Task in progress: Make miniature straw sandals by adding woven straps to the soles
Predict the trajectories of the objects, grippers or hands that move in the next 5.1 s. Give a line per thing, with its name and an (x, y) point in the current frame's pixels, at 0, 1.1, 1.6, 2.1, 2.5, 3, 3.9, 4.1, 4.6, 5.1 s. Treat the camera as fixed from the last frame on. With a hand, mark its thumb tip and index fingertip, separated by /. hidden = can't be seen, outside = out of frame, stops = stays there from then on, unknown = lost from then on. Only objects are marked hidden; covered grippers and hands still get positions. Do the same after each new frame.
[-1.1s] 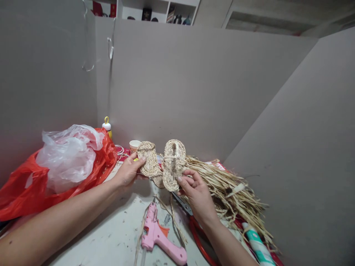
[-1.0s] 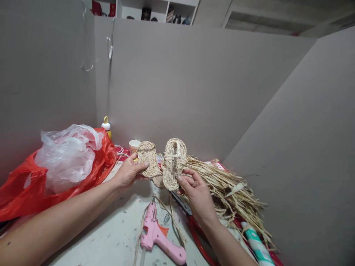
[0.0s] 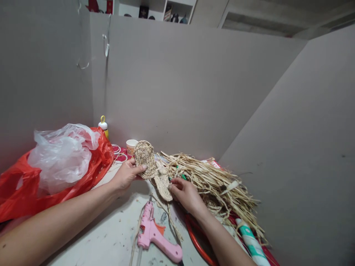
miniature straw sandal with one cross strap: (145, 160) (152, 172) (145, 167) (141, 164) (143, 166) (142, 167) (154, 174) (158, 178) (161, 178) (166, 176)
miniature straw sandal with T-shaped strap: (163, 183) (166, 188) (161, 182) (168, 170) (167, 171) (169, 168) (168, 174) stops
left hand: (149, 167)/(147, 164) (156, 178)/(155, 176) (148, 173)/(148, 170) (145, 170)/(142, 169) (147, 173)/(145, 170) (146, 173)/(144, 169) (157, 183)/(159, 178) (160, 184)/(162, 180) (159, 180)/(158, 185) (156, 172)/(156, 179)
right hand: (170, 184)/(171, 183) (167, 183)/(164, 182) (160, 195)/(169, 173) (167, 185)/(179, 163) (168, 185)/(178, 163) (167, 183)/(181, 162) (164, 184)/(162, 183) (164, 184)/(165, 190) (166, 183)/(167, 189) (172, 178)/(178, 193)

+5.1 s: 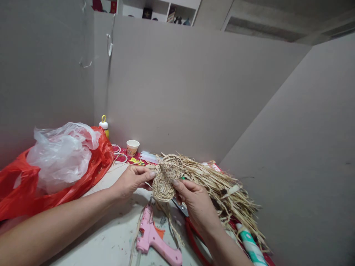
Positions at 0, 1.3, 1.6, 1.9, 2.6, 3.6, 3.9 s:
miniature straw sandal with one cross strap: (167, 178) (139, 154) (135, 161) (135, 161) (136, 153) (113, 192) (99, 196)
miniature straw sandal with T-shaped strap: (168, 176) (168, 176) (168, 176) (168, 176) (168, 176) (164, 176) (174, 182)
left hand: (157, 173)/(156, 180) (137, 154)/(133, 156) (136, 160)/(132, 162) (135, 159)/(131, 160) (136, 155)/(132, 152) (128, 188)/(122, 182) (125, 189)/(118, 183)
right hand: (173, 180)/(178, 196) (174, 183)/(173, 187) (166, 206)/(167, 209) (170, 205)/(168, 210) (180, 180)/(180, 187) (166, 182)/(172, 182) (179, 192)/(182, 185)

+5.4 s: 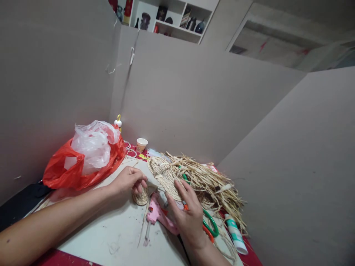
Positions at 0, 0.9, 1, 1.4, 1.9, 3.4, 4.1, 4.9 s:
miniature straw sandal with one cross strap: (141, 195) (141, 195) (141, 195) (141, 195) (141, 195) (140, 185) (135, 185) (135, 186)
miniature straw sandal with T-shaped strap: (165, 177) (156, 174) (157, 175) (160, 187) (177, 175) (170, 177) stops
twisted straw strand: (174, 207) (174, 207) (174, 207) (174, 207) (174, 207) (174, 207) (174, 207) (184, 186)
left hand: (144, 178)/(147, 183) (150, 171)/(148, 177) (151, 174)/(148, 178) (157, 186)/(153, 188) (139, 168)/(136, 169) (142, 176)/(140, 172) (133, 177)/(134, 173) (134, 177)/(136, 175)
right hand: (170, 196)/(174, 181) (167, 202)/(173, 187) (169, 197)/(174, 184) (167, 188)/(166, 190) (182, 175)/(182, 180) (171, 176)/(170, 170) (165, 179)/(163, 181) (190, 184)/(191, 189)

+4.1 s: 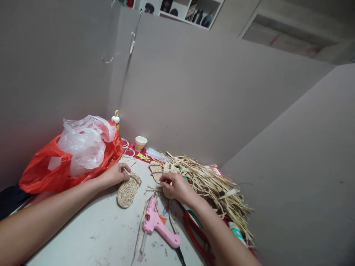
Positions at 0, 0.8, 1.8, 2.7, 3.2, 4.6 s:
miniature straw sandal with one cross strap: (129, 190) (129, 191) (133, 191) (133, 191) (133, 191) (155, 187)
twisted straw strand: (171, 216) (185, 192) (172, 190) (164, 153) hidden hidden
left hand: (129, 179)/(130, 175) (129, 179)/(132, 177) (157, 184)/(158, 189) (151, 149)/(151, 152) (154, 167)/(160, 158) (161, 186)/(160, 177)
right hand: (163, 183)/(161, 184) (192, 190)/(194, 195) (173, 190)/(172, 194) (203, 211)/(203, 216) (170, 184)/(169, 190) (173, 189)/(171, 180)

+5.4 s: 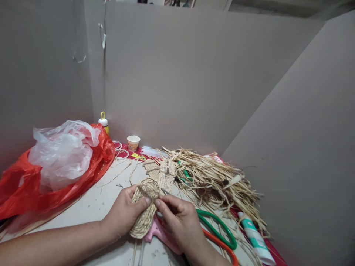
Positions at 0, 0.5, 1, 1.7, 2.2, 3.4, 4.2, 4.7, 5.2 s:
miniature straw sandal with one cross strap: (144, 209) (147, 206) (148, 215) (147, 217) (155, 224) (163, 235) (165, 240) (165, 240) (169, 228)
left hand: (155, 199)/(153, 196) (154, 200)/(152, 190) (154, 206)/(153, 200) (154, 206)/(152, 211) (154, 198)/(151, 202) (163, 220)/(156, 224) (162, 226)/(156, 229) (161, 218)/(160, 221) (167, 226)/(173, 232)
right hand: (156, 202)/(156, 214) (154, 199)/(160, 214) (155, 204)/(161, 216) (155, 211)/(157, 222) (162, 203)/(156, 182) (165, 212)/(160, 210) (164, 217)/(165, 219) (164, 207)/(163, 208) (182, 197)/(177, 200)

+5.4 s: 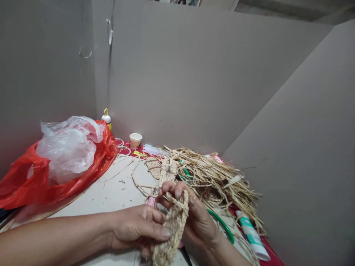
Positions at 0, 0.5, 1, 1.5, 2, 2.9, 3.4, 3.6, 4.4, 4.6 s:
miniature straw sandal with one cross strap: (172, 230) (154, 193) (152, 199) (153, 201) (158, 187) (156, 177) (152, 178) (153, 181) (140, 165) (137, 162)
left hand: (175, 234)/(180, 243) (161, 197)/(161, 199) (150, 185)/(151, 194) (153, 186)/(151, 197) (152, 185)/(149, 190) (154, 186)/(153, 197) (155, 189)/(153, 197) (155, 190)/(152, 200) (144, 174)/(142, 181) (140, 172)/(139, 178)
right hand: (188, 196)/(178, 193) (161, 193)/(169, 208) (159, 193)/(165, 207) (158, 192)/(160, 206) (164, 190)/(170, 202) (161, 193)/(166, 208) (162, 214)/(155, 204) (161, 216)/(154, 209) (187, 191)/(184, 192) (180, 178)/(182, 184)

